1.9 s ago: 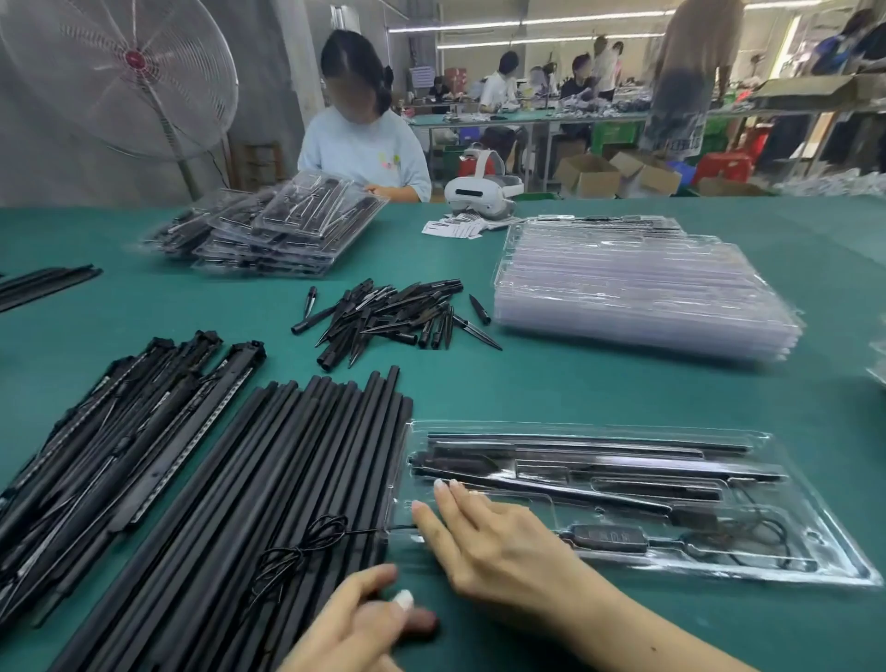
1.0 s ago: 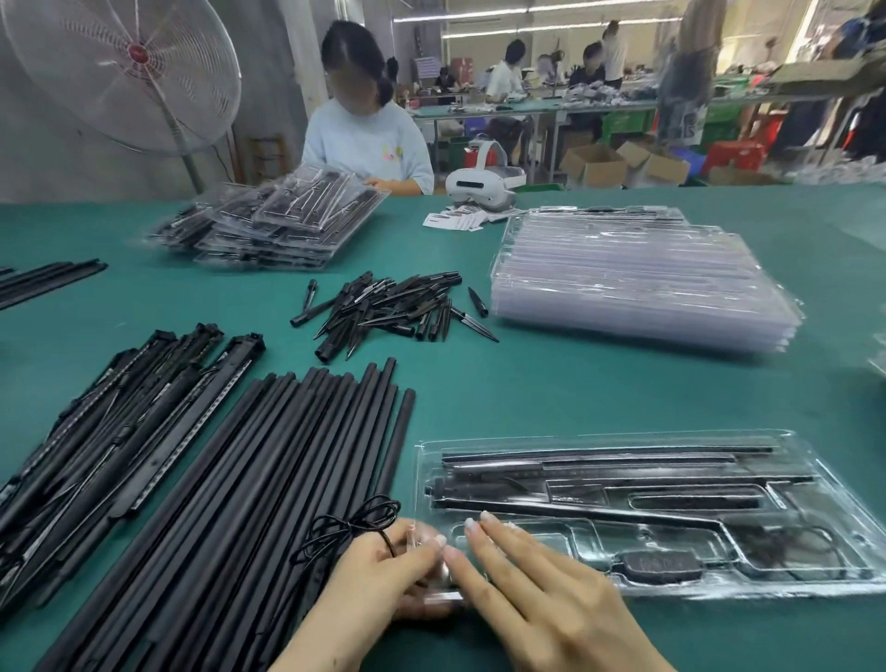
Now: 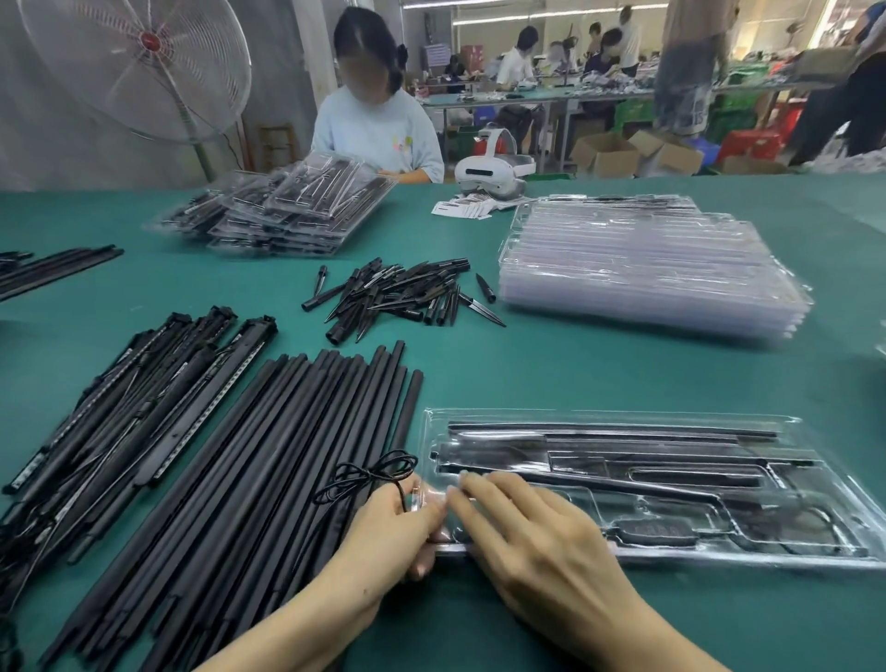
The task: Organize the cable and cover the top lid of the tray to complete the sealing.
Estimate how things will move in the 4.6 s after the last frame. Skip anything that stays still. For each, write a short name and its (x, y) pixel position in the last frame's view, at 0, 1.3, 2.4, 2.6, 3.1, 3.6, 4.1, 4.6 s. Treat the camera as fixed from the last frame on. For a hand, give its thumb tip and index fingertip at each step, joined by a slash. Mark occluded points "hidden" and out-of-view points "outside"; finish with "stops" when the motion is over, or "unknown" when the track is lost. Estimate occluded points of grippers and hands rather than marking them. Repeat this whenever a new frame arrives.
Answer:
clear tray filled with black parts and cable: (644, 488) (624, 462) (606, 465) (607, 464) (602, 487) (609, 485) (606, 471) (611, 469)
left hand: (439, 498)/(433, 511) (443, 470)/(442, 467) (575, 482)/(560, 477) (574, 477)/(568, 472) unknown
right hand: (466, 517)/(463, 493) (680, 488)/(654, 475) (623, 496)/(606, 484) (610, 480)/(598, 488) (627, 562)/(609, 504) (645, 558)/(620, 500) (812, 411)/(813, 383) (786, 405)/(776, 403)

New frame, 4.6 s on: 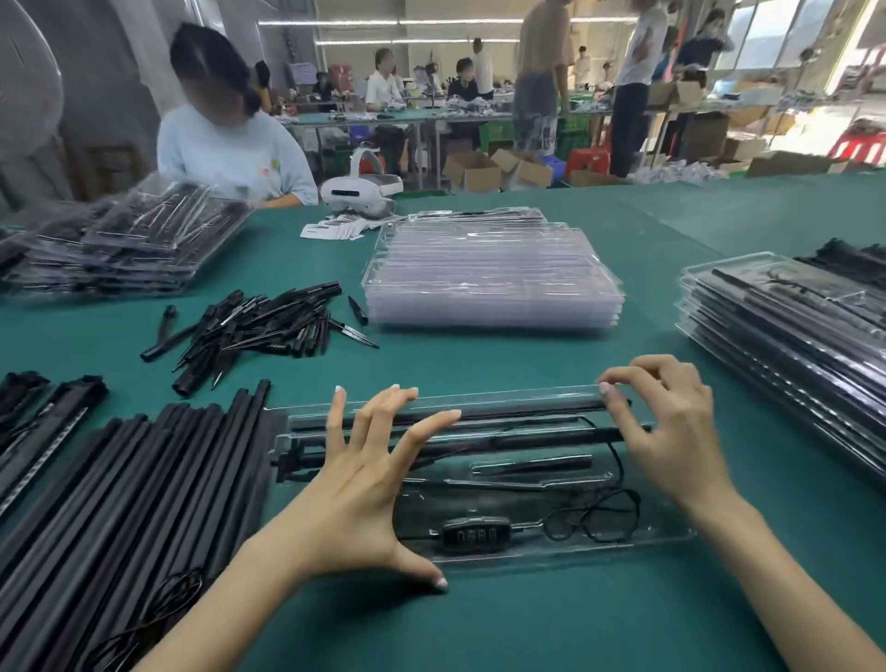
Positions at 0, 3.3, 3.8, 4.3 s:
clear tray filled with black parts and cable: (473, 478) (452, 459) (466, 467) (458, 459)
left hand: (457, 594)/(461, 408) (467, 483)/(424, 452) unknown

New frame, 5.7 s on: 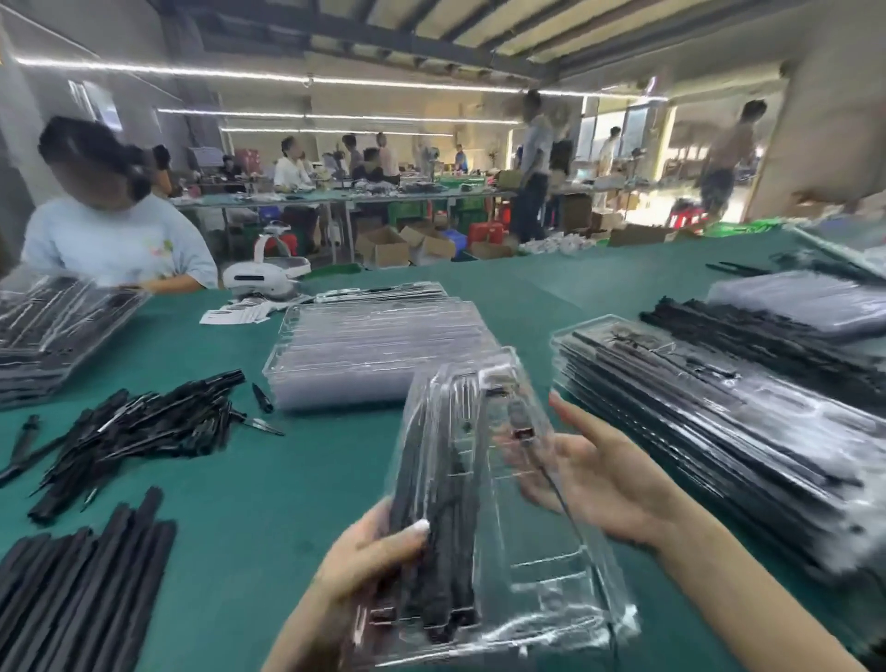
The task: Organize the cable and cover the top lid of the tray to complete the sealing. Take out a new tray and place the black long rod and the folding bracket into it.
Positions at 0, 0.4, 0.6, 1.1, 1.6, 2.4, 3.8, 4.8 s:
clear tray filled with black parts and cable: (485, 506) (660, 359) (731, 352) (732, 390) (592, 333) stops
clear plastic clamshell tray: (381, 346) (381, 346) (381, 346) (381, 346) (381, 346) (392, 345) (416, 429) (408, 502)
long black rod: hidden hidden (121, 554) (121, 554) (121, 554) (121, 554) (121, 554) (200, 550)
right hand: (542, 404)/(503, 442) (741, 371)/(712, 392) (807, 335)/(806, 341) (828, 389)/(782, 357) (512, 376)/(499, 346) (380, 357)/(376, 362) (392, 519)/(429, 505) (415, 440)/(384, 489)

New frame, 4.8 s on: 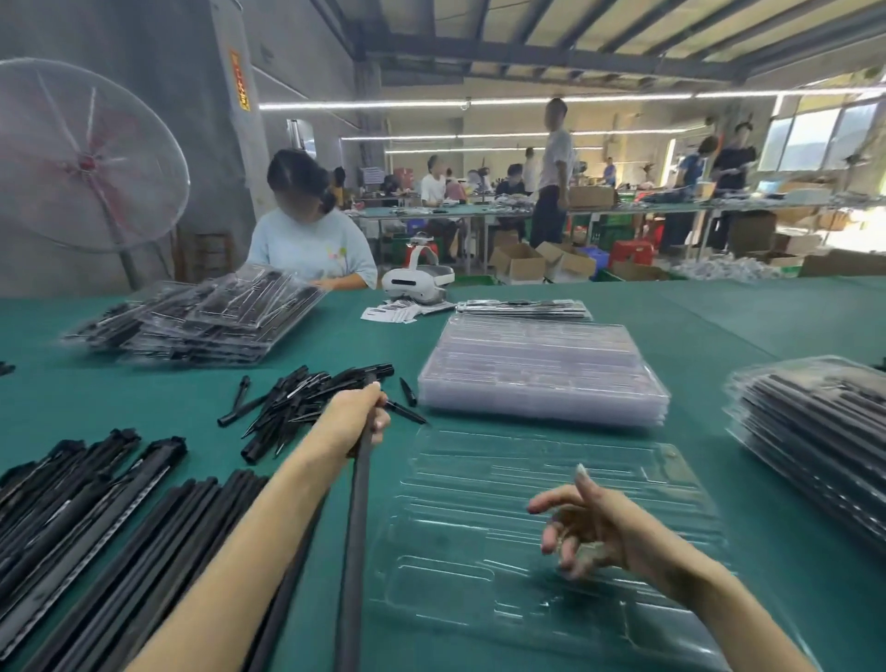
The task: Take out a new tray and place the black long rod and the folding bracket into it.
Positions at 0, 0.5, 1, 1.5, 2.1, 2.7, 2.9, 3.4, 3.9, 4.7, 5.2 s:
long black rod: (356, 520) (542, 501) (546, 518) (545, 520) (543, 521) (541, 518) (542, 518) (550, 520) (544, 514) stops
short black pointed stake: hidden hidden hidden hidden hidden hidden (342, 420) (474, 445) (560, 523) (569, 517) (615, 570)
left hand: (374, 385)/(382, 405) (461, 468)/(432, 475) (421, 491)/(441, 493) (431, 496)/(443, 493) (465, 498)/(441, 512) (373, 431)/(369, 414) (359, 435)/(345, 425) (460, 465)/(457, 457) (526, 528)/(533, 508) (571, 528)/(585, 514) (585, 628)/(600, 593)
right hand: (571, 468)/(524, 508) (665, 542)/(663, 535) (655, 545)/(661, 537) (622, 541)/(665, 544) (615, 540)/(639, 532) (613, 534)/(639, 534) (614, 534)/(638, 533) (619, 521)/(636, 530) (597, 534)/(597, 533) (578, 568)/(575, 541) (644, 507)/(645, 516)

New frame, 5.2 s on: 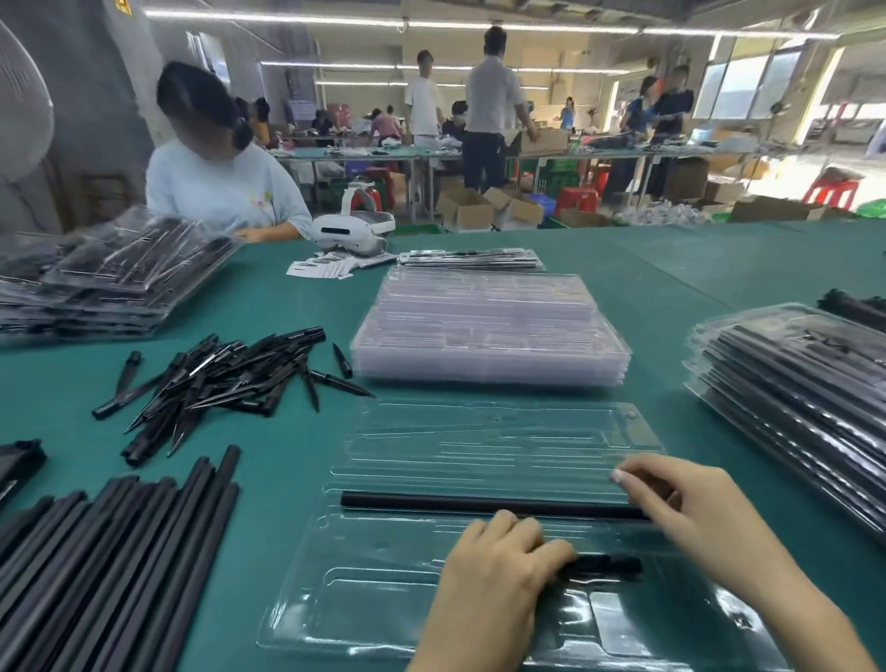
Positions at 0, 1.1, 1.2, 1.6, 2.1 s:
short black pointed stake: (588, 567) (563, 560) (563, 560) (567, 558) (586, 551)
black folding bracket with cable: (17, 468) (17, 468) (17, 468) outside (40, 524)
left hand: (553, 629)/(570, 589) (189, 435)/(177, 412) (81, 460)/(64, 442) outside (232, 344)/(216, 367)
right hand: (616, 484)/(617, 496) (566, 570)/(549, 541) (557, 562)/(545, 537) (551, 553)/(546, 539) (389, 512)/(388, 445)

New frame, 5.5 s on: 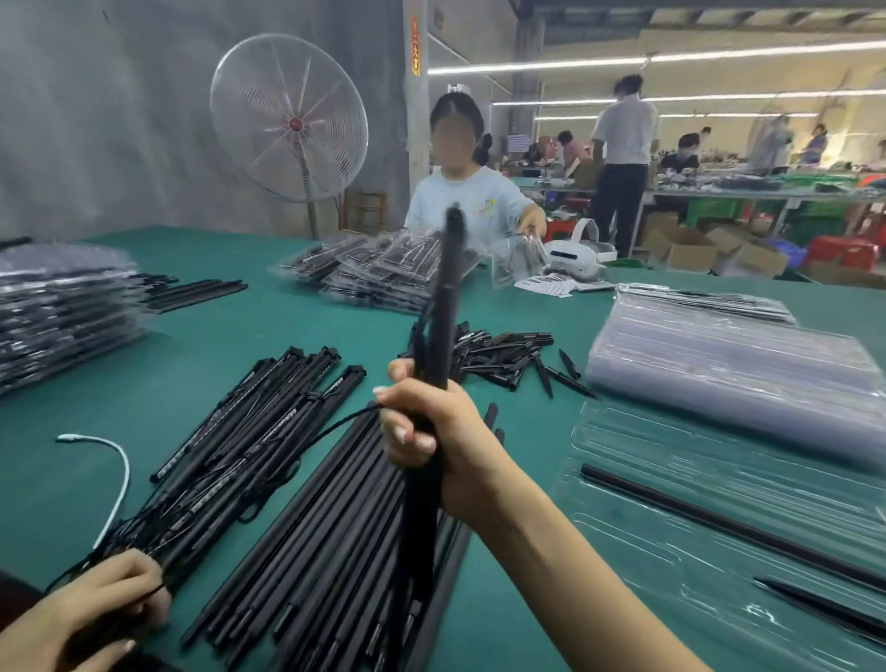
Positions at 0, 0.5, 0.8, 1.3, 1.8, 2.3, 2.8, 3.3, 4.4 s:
black folding bracket with cable: hidden hidden hidden (382, 482) (394, 460) (391, 471) (271, 560) outside (484, 404)

